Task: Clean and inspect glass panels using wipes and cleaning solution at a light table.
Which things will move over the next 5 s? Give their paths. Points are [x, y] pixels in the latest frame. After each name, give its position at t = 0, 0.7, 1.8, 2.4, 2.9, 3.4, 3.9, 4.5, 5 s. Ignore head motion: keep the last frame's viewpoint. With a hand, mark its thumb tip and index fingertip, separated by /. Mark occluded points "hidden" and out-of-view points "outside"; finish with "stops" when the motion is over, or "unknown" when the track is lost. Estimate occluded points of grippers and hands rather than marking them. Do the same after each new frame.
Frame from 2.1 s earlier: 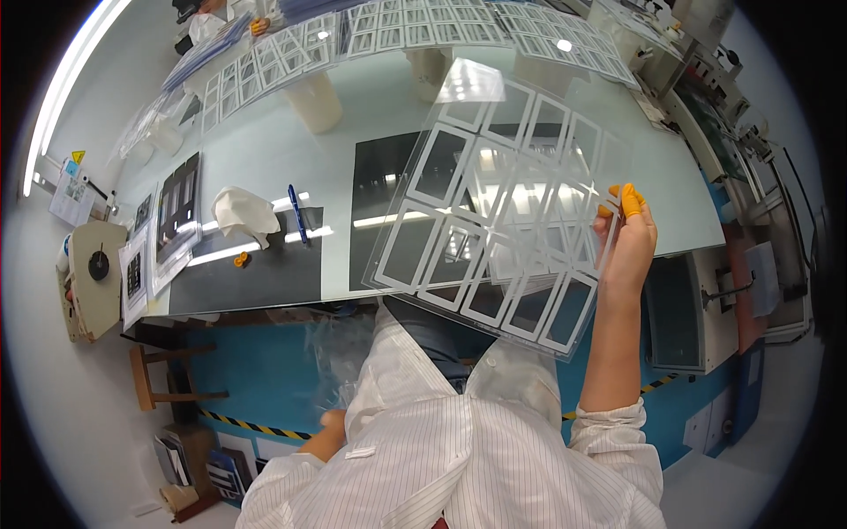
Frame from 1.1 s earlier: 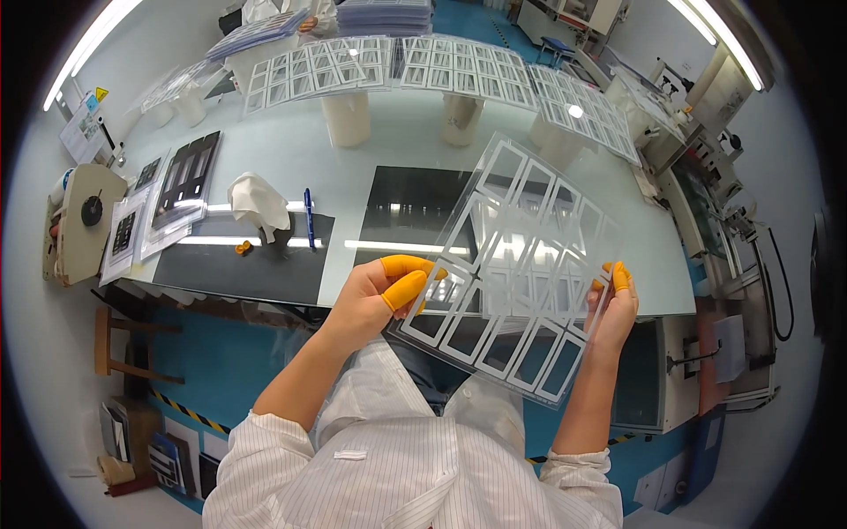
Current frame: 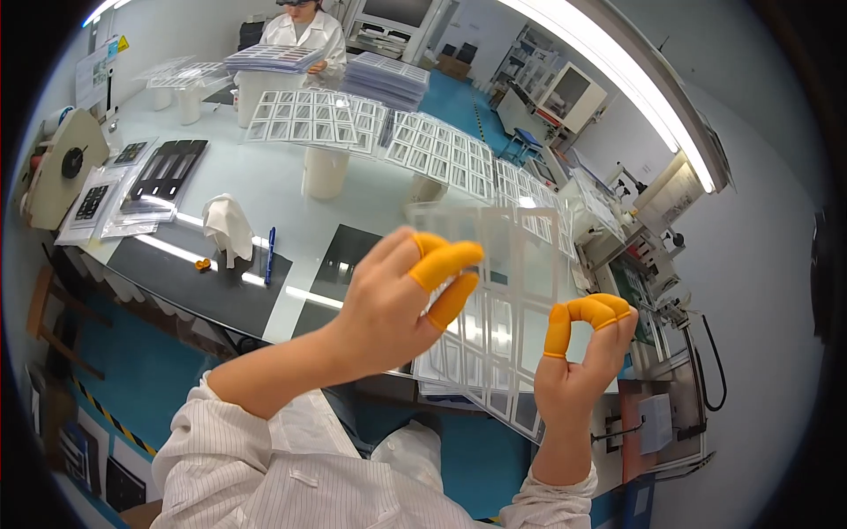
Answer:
glass panel with white printed frames: [487, 311] [460, 328] [466, 323] [535, 241] [605, 103] [613, 48] [619, 56] [553, 122] [515, 135]
clear protective film: hidden [458, 329] [454, 324] [388, 336] hidden hidden hidden hidden hidden
left hand: [467, 289]/[473, 262] [470, 249]/[482, 233] [488, 281]/[493, 273] [347, 379]/[333, 392] [225, 383]/[220, 396] [233, 403]/[226, 413] [253, 439]/[245, 444] [228, 193]/[228, 187] [231, 196]/[226, 195]
right hand: [562, 311]/[574, 318] [526, 324]/[542, 323] [544, 309]/[556, 311] [646, 249]/[643, 238] [730, 177]/[734, 157] [767, 157]/[766, 137] [768, 168]/[766, 145] [717, 171]/[719, 143] [670, 168]/[669, 135]

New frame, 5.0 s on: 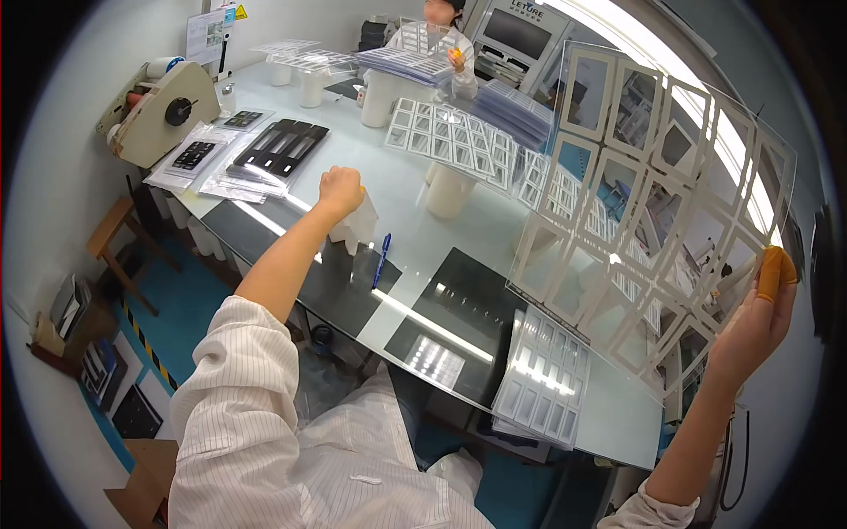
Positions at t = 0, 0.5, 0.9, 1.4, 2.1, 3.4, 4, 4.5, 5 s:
glass panel with white printed frames: [655, 218] [657, 229] [679, 235] [730, 195] [744, 194] [750, 199] [734, 185] [733, 201] [724, 200]
white cleaning wipe: [355, 222] [311, 212] [341, 204] [438, 190] [728, 305] [642, 396] [622, 395] [632, 363] [607, 429]
left hand: [357, 192]/[352, 188] [320, 159]/[325, 164] [338, 213]/[342, 206] [413, 213]/[436, 185] [667, 349]/[704, 328] [627, 406]/[658, 387] [608, 379]/[631, 380] [648, 331]/[668, 327] [593, 417]/[613, 415]
right hand: [768, 282]/[773, 250] [766, 291]/[774, 259] [781, 305]/[789, 270] unknown

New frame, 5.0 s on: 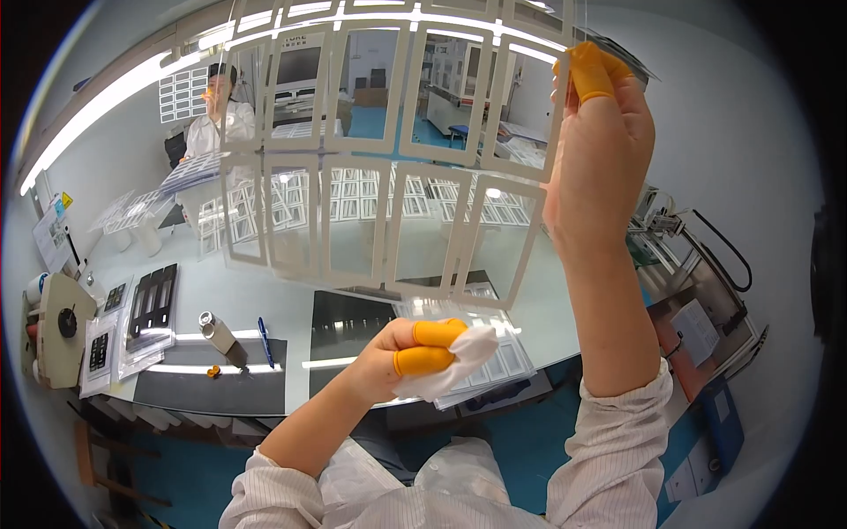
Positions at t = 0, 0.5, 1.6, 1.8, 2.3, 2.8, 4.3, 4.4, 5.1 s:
glass panel with white printed frames: [384, 99] [397, 117] [413, 165] [403, 175] [474, 160] [498, 208] [485, 237] [477, 239] [364, 186]
white cleaning wipe: [457, 360] [462, 231] [406, 347] [403, 316] [321, 314] [313, 299] [415, 360] [448, 365] [397, 272]
left hand: [427, 361]/[453, 345] [448, 300]/[450, 261] [402, 352]/[411, 335] [393, 319]/[409, 286] [317, 308]/[330, 277] [316, 304]/[324, 273] [422, 359]/[407, 351] [456, 370]/[439, 361] [388, 254]/[393, 263]
right hand: [572, 86]/[560, 57] [594, 99]/[587, 52] [597, 143]/[603, 115] [597, 145]/[596, 116] [652, 146]/[638, 140] [646, 207]/[634, 191] [579, 225]/[587, 216] [548, 210]/[553, 206] [448, 272]/[454, 254]

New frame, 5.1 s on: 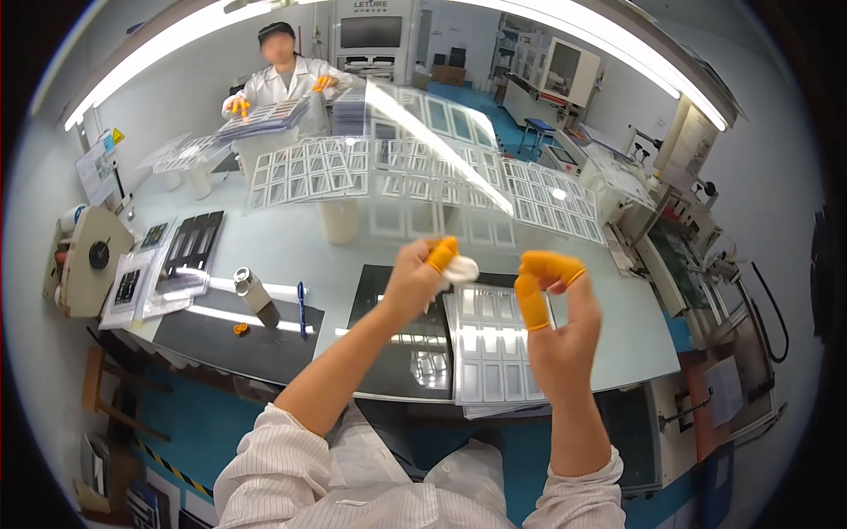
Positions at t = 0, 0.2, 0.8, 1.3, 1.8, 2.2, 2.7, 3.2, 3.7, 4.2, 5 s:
glass panel with white printed frames: [503, 344] [503, 344] [503, 344] [503, 344] [503, 344] [503, 344] [499, 342] [462, 372] [440, 382] [401, 410] [404, 416]
white cleaning wipe: [457, 271] [432, 207] [425, 215] [426, 218] [425, 219] [410, 263] [246, 258] [276, 309] stops
clear protective film: hidden hidden hidden hidden hidden hidden hidden [463, 371] [444, 379] [407, 407] [413, 414]
left hand: [449, 247]/[453, 257] [430, 181]/[437, 191] [427, 201]/[433, 205] [432, 198]/[433, 212] [430, 199]/[434, 211] [406, 249]/[420, 250] [245, 262]/[238, 254] [394, 365]/[405, 357] [367, 387]/[377, 373] [465, 351]/[474, 330] [453, 356]/[459, 347]
right hand: [519, 290]/[529, 270] [466, 405]/[466, 393] [457, 443]/[457, 432] [468, 405]/[485, 385] [456, 406]/[480, 385] [459, 407]/[470, 395] [461, 401]/[473, 406] [407, 437]/[422, 444] [525, 382]/[530, 367] [475, 410]/[468, 396] [465, 422]/[463, 407]

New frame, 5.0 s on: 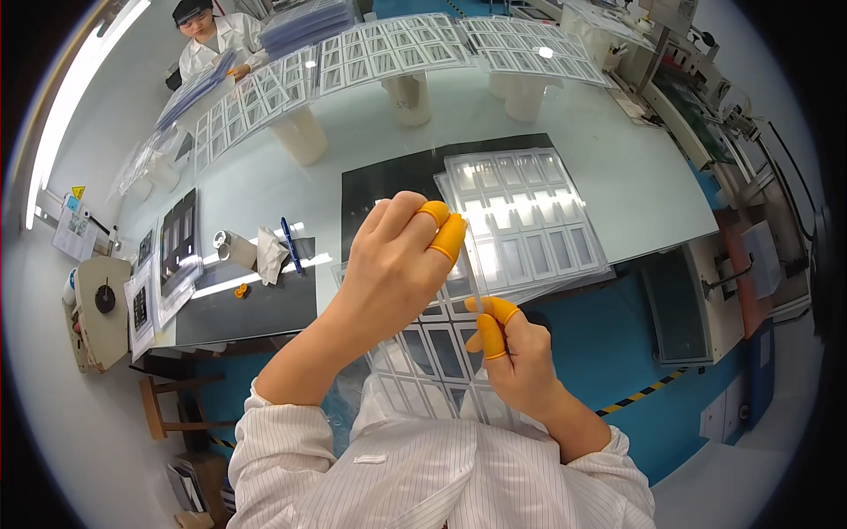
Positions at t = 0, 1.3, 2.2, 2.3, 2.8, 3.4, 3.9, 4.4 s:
glass panel with white printed frames: [417, 331] [447, 234] [484, 230] [489, 227] [462, 208] [492, 159] [493, 228] [494, 229]
clear protective film: [417, 331] [322, 392] hidden hidden hidden hidden hidden hidden
clear protective film: hidden hidden hidden hidden hidden hidden [452, 252] [406, 279]
left hand: [448, 246]/[451, 233] [303, 412]/[298, 410] [347, 357]/[351, 358] [349, 318]/[358, 318] [396, 304]/[396, 279] [496, 299]/[477, 292] [386, 150]/[357, 100] [416, 185]/[418, 174]
right hand: [484, 326]/[478, 306] [562, 179]/[546, 171] [610, 173]/[588, 178] [612, 175]/[590, 182] [588, 156]/[583, 124] [489, 135]/[523, 139] [539, 212]/[570, 215] [537, 190]/[572, 200]

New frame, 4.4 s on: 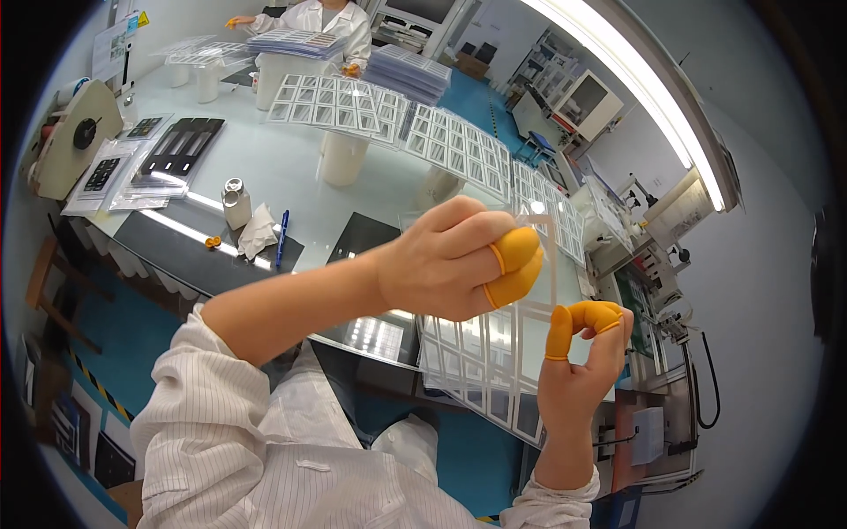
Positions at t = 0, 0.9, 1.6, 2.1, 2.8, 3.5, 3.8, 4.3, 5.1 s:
glass panel with white printed frames: [490, 324] [658, 145] [673, 108] [667, 116] [637, 157] [573, 238] [563, 235] [607, 230] [495, 153]
clear protective film: [483, 321] [269, 357] hidden hidden hidden hidden hidden hidden hidden
left hand: [515, 278]/[537, 278] [240, 347]/[232, 377] [230, 417]/[215, 424] [257, 386]/[255, 382] [406, 289]/[401, 278] [403, 304]/[398, 305] [401, 301]/[399, 303] [453, 313]/[446, 297] [479, 183]/[479, 203]
right hand: [558, 311]/[573, 323] [759, 234]/[754, 224] [806, 207]/[798, 192] [805, 208]/[790, 193] [753, 264]/[748, 250] [698, 322]/[701, 304] [692, 322]/[694, 311] [696, 267]/[697, 262] [498, 324]/[503, 309]

